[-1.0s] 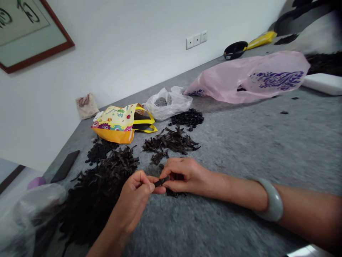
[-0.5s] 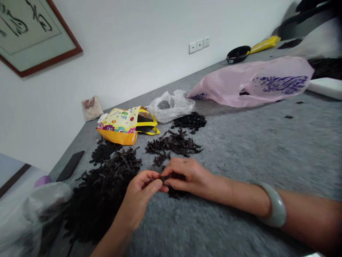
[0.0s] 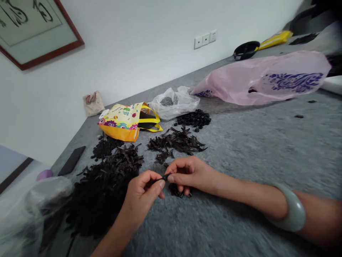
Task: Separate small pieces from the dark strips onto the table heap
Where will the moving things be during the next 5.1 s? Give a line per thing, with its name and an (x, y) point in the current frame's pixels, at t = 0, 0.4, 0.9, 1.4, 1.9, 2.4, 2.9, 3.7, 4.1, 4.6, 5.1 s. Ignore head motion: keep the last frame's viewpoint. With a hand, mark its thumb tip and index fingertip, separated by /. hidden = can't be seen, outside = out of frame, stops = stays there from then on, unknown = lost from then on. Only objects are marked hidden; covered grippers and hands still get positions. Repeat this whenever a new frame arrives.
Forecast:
short dark strip: (165, 178) (165, 176) (164, 177) (164, 176) (165, 178) (165, 177) (165, 180) (165, 184) (153, 176) hidden hidden
left hand: (164, 181)/(163, 186) (163, 178)/(163, 183) (162, 178)/(157, 173) (160, 176)/(157, 175) (165, 181)/(166, 188) (164, 180)/(163, 190) (167, 182)/(168, 174) (165, 186)/(170, 186) (151, 177)/(156, 177) (104, 165)/(106, 161) (112, 168)/(114, 166)
right hand: (166, 181)/(165, 179) (166, 177)/(168, 178) (164, 178)/(166, 179) (165, 178)/(166, 178) (168, 179)/(167, 171) (166, 178)/(167, 180) (168, 177)/(172, 181) (170, 182)/(174, 187) (173, 170)/(171, 173) (175, 155)/(166, 153) (171, 159)/(168, 161)

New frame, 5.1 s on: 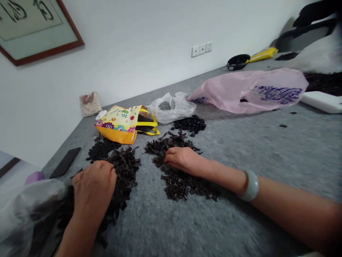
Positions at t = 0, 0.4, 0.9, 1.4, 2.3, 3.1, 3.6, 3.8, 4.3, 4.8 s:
short dark strip: hidden (168, 159) (163, 173) (164, 166) (165, 170) (165, 176) (170, 165) (178, 151) (187, 135) (187, 136)
left hand: (109, 171)/(112, 169) (104, 167)/(105, 161) (159, 175)/(162, 174) (155, 173)/(159, 173) (158, 173)/(159, 176) (162, 176)/(161, 178) (157, 177)/(159, 177) (164, 184)/(169, 181) (175, 193)/(181, 185) (183, 202)/(186, 182)
right hand: (168, 163)/(165, 164) (168, 158)/(168, 160) (164, 171)/(164, 172) (167, 168)/(163, 166) (167, 169)/(166, 172) (169, 176)/(169, 179) (171, 165)/(173, 167) (178, 149)/(179, 151) (187, 133)/(189, 135) (187, 135)/(188, 137)

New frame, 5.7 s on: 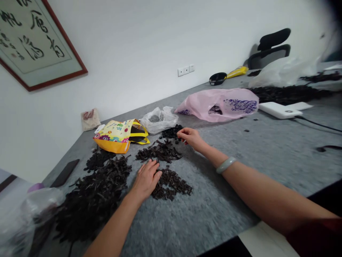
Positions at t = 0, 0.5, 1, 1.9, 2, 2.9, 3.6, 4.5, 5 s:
short dark strip: (177, 136) (176, 137) (176, 138) (175, 138) (175, 139) (158, 161) (158, 162) (132, 164) (137, 164)
left hand: (158, 172)/(159, 165) (190, 202)/(190, 183) (178, 190)/(175, 170) (186, 191)/(191, 189) (179, 188)/(185, 187) (170, 175)/(165, 178) (143, 160)/(146, 160) (134, 167)/(133, 167) (134, 167)/(133, 166)
right hand: (177, 134)/(179, 136) (176, 136)/(177, 137) (176, 136)/(176, 138) (175, 138)/(175, 139) (175, 138)/(176, 139) (159, 162)/(158, 163) (160, 162)/(159, 164) (131, 164)/(134, 164) (137, 163)/(139, 164)

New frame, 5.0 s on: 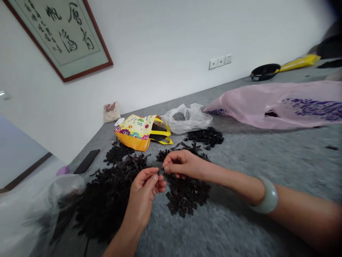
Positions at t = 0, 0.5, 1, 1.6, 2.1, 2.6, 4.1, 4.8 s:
short dark strip: (162, 170) (161, 173) (161, 177) (162, 176) (162, 176) (163, 177) (161, 177) (159, 173)
left hand: (161, 174)/(158, 171) (163, 175)/(159, 176) (165, 179)/(160, 181) (164, 177)/(159, 179) (164, 177)/(159, 180) (165, 178)/(161, 182) (162, 176)/(159, 180) (156, 173)/(155, 175)
right hand: (164, 170)/(165, 171) (161, 174)/(163, 174) (160, 176)/(162, 175) (165, 174)/(167, 177) (165, 174)/(167, 176) (165, 175)/(167, 177) (161, 181)/(159, 178) (161, 173)/(157, 173)

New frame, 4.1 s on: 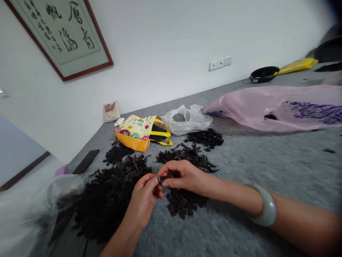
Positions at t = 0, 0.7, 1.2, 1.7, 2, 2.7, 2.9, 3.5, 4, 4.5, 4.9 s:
short dark strip: (162, 178) (159, 174) (158, 172) (157, 173) (158, 172) (157, 176) (158, 177) (159, 180) (161, 181) (164, 180) (165, 180)
left hand: (162, 177)/(160, 181) (157, 175)/(155, 177) (158, 174)/(155, 173) (157, 171)/(155, 173) (157, 173)/(157, 175) (160, 176)/(152, 177) (160, 177)/(153, 178) (160, 178)/(156, 173) (160, 180)/(156, 172) (161, 178)/(159, 184) (159, 180)/(155, 186)
right hand: (162, 182)/(160, 179) (162, 175)/(158, 174) (159, 173)/(157, 175) (159, 174)/(156, 174) (158, 172)/(157, 175) (157, 174)/(156, 177) (158, 176)/(156, 178) (162, 182)/(157, 180) (163, 185)/(158, 181) stops

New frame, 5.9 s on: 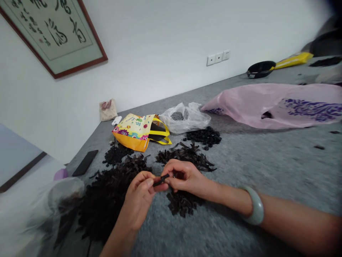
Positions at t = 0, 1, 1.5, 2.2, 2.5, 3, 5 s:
left hand: (156, 179)/(154, 182) (157, 180)/(154, 178) (158, 183)/(156, 186) (158, 183)/(156, 181) (161, 184)/(163, 177) (162, 187)/(164, 183) (131, 107)/(127, 108)
right hand: (166, 181)/(162, 179) (160, 181)/(162, 183) (161, 183)/(162, 176) (161, 182)/(161, 182) (166, 182)/(169, 183) (167, 185)/(172, 185) (166, 136)/(166, 133)

